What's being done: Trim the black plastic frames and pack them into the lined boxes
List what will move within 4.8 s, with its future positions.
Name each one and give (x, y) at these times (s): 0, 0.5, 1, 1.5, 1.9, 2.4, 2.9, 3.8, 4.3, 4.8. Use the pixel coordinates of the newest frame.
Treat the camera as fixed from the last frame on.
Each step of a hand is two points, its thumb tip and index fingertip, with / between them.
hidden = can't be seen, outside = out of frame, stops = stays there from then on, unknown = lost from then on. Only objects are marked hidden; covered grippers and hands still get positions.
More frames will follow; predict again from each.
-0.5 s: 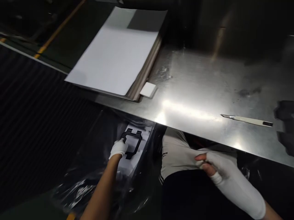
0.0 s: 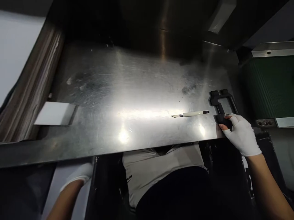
black plastic frame: (223, 109) (115, 182) (154, 181) (167, 180) (168, 178) (166, 179) (163, 185) (161, 184) (159, 183) (142, 135)
slim metal utility knife: (190, 114) (190, 114) (196, 114) (172, 195) (172, 192) (172, 191) (181, 196) (180, 195) (182, 192) (200, 134)
right hand: (222, 124)/(225, 118) outside/(138, 218) (196, 121)/(196, 121) (173, 194)/(174, 200) (171, 192)/(176, 203) (173, 190)/(180, 201) (183, 195)/(190, 203) (180, 196)/(187, 204) (183, 192)/(190, 201) (200, 134)/(197, 138)

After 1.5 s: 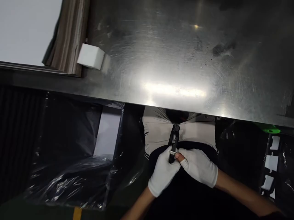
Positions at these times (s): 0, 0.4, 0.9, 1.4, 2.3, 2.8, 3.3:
black plastic frame: (174, 143) (174, 142) (173, 142) (169, 146) (168, 144) (166, 143) (154, 85)
slim metal utility knife: (175, 154) (176, 152) (176, 151) (183, 158) (182, 157) (185, 155) (220, 107)
left hand: (180, 159)/(177, 160) (179, 157)/(177, 158) (180, 156)/(176, 157) (180, 159)/(177, 156) (180, 155)/(175, 160) (179, 152)/(173, 159) (160, 70)/(172, 101)
right hand: (176, 154)/(177, 159) (175, 152)/(178, 161) (177, 151)/(181, 161) (185, 158)/(190, 166) (183, 158)/(187, 166) (186, 155)/(190, 165) (220, 105)/(215, 110)

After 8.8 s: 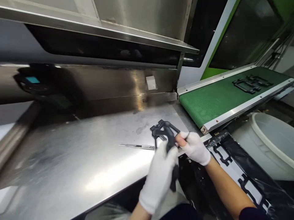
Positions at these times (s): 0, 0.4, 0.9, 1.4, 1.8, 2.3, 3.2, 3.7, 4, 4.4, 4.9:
black plastic frame: (168, 150) (162, 177) (155, 205) outside (140, 219) (141, 216) outside outside outside outside outside
slim metal utility knife: (138, 147) (138, 147) (137, 147) (152, 195) outside outside (165, 204) (162, 192) (160, 207) outside outside

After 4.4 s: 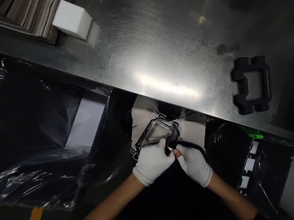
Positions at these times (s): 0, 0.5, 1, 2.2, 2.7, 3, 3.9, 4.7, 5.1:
black plastic frame: (156, 137) (157, 136) (155, 136) (157, 132) (153, 135) (125, 156) (180, 79) (180, 77) (171, 92)
slim metal utility knife: (173, 150) (172, 149) (172, 148) (176, 140) (187, 136) (191, 138) (179, 105) (197, 86) (227, 87)
left hand: (173, 148)/(164, 147) (173, 147)/(163, 146) (171, 147)/(161, 147) (170, 142)/(165, 143) (172, 145)/(162, 139) (136, 172)/(133, 172) (191, 82)/(185, 97) (187, 80)/(185, 93) unknown
right hand: (174, 150)/(179, 159) (174, 149)/(177, 157) (173, 148)/(177, 157) (169, 140)/(173, 147) (180, 137)/(185, 144) (186, 140)/(191, 151) (187, 107)/(182, 100) (203, 89)/(199, 88) (202, 88)/(198, 70)

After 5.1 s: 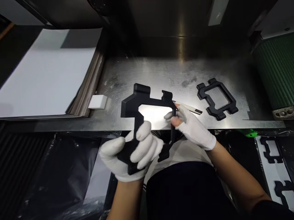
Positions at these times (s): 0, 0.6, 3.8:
black plastic frame: (149, 125) (150, 130) (102, 148)
slim metal utility knife: (188, 108) (188, 108) (172, 102)
left hand: (122, 140)/(135, 144) (121, 151)/(138, 152) unknown
right hand: (169, 115)/(167, 104) (166, 140)/(158, 123) (177, 110)/(175, 108)

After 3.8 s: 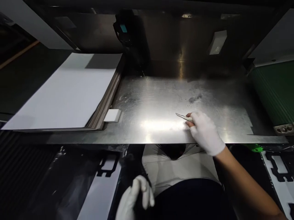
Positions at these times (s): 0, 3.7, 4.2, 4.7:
slim metal utility knife: (185, 117) (180, 181) (184, 188) (183, 187)
right hand: (188, 125)/(186, 123) (182, 181)/(184, 190) (187, 189)/(192, 199) (186, 188)/(191, 198)

